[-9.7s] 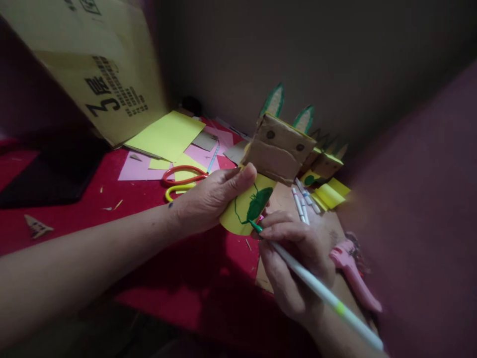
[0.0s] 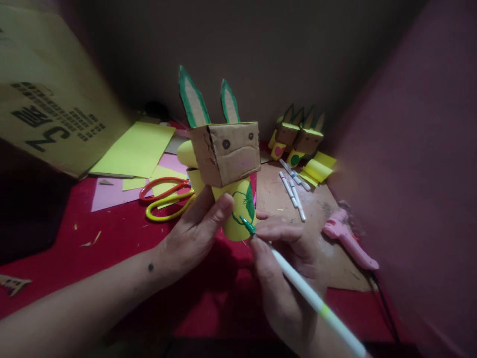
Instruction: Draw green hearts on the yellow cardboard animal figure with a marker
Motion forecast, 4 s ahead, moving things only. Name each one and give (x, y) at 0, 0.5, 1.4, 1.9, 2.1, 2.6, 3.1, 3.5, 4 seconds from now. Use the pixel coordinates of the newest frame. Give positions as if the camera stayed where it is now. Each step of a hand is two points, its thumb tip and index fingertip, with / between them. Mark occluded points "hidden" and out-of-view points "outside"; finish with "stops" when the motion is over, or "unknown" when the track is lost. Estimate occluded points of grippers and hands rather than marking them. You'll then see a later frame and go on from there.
yellow cardboard animal figure: (230, 174) (231, 176) (232, 177) (232, 178) (232, 178) (233, 178) (233, 179) (234, 179) (236, 182)
white marker with green tip: (306, 290) (304, 290) (300, 289) (298, 287) (297, 287) (294, 285) (294, 283) (294, 280) (295, 277)
left hand: (231, 192)/(241, 190) (233, 190)/(243, 182) (233, 188)/(245, 180) (233, 187)/(246, 174) (231, 186)/(243, 171) (232, 184)/(245, 168) (231, 187)/(244, 169) (238, 190)/(251, 173) (243, 186)/(254, 179)
right hand: (252, 242)/(254, 242) (254, 243)/(254, 252) (254, 241)/(253, 250) (253, 243)/(252, 248) (253, 242)/(251, 248) (250, 239)/(250, 245) (252, 237)/(250, 241) (252, 234)/(250, 237) (254, 230)/(254, 233)

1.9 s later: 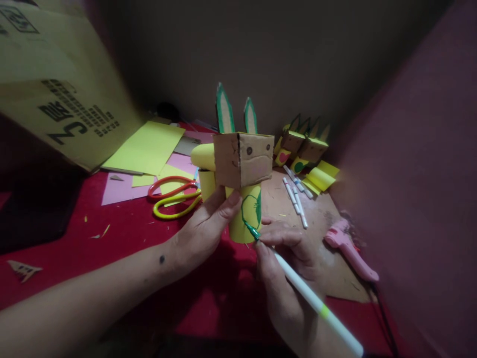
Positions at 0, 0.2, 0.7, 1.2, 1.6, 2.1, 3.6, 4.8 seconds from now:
white marker with green tip: (304, 288) (303, 289) (300, 287) (300, 285) (300, 281) (301, 279) (300, 277) (307, 287)
left hand: (243, 190)/(255, 178) (242, 188)/(252, 175) (242, 187)/(253, 172) (242, 190)/(253, 173) (249, 192)/(259, 177) (255, 189)/(261, 184) (258, 191)/(267, 187) (259, 195)/(265, 190)
right hand: (260, 245)/(260, 249) (260, 244)/(259, 248) (257, 241)/(259, 245) (258, 239)/(259, 242) (259, 236)/(259, 238) (261, 232)/(262, 235) (264, 230)/(263, 233) (260, 240)/(264, 249)

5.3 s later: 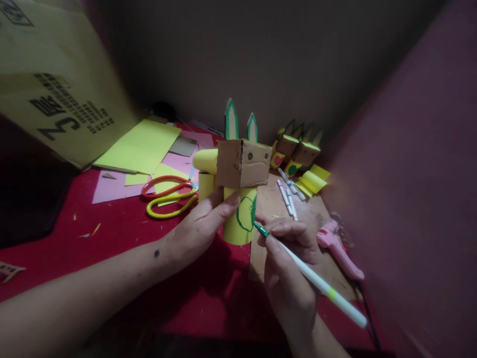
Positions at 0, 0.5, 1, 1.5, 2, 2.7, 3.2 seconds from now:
white marker with green tip: (310, 274) (297, 293) (299, 288) (299, 284) (300, 288) (302, 295) (303, 295)
right hand: (264, 240)/(271, 237) (255, 248)/(257, 252) (257, 243)/(259, 251) (258, 243)/(259, 248) (256, 244)/(258, 254) (257, 248)/(258, 259) (258, 248)/(259, 258)

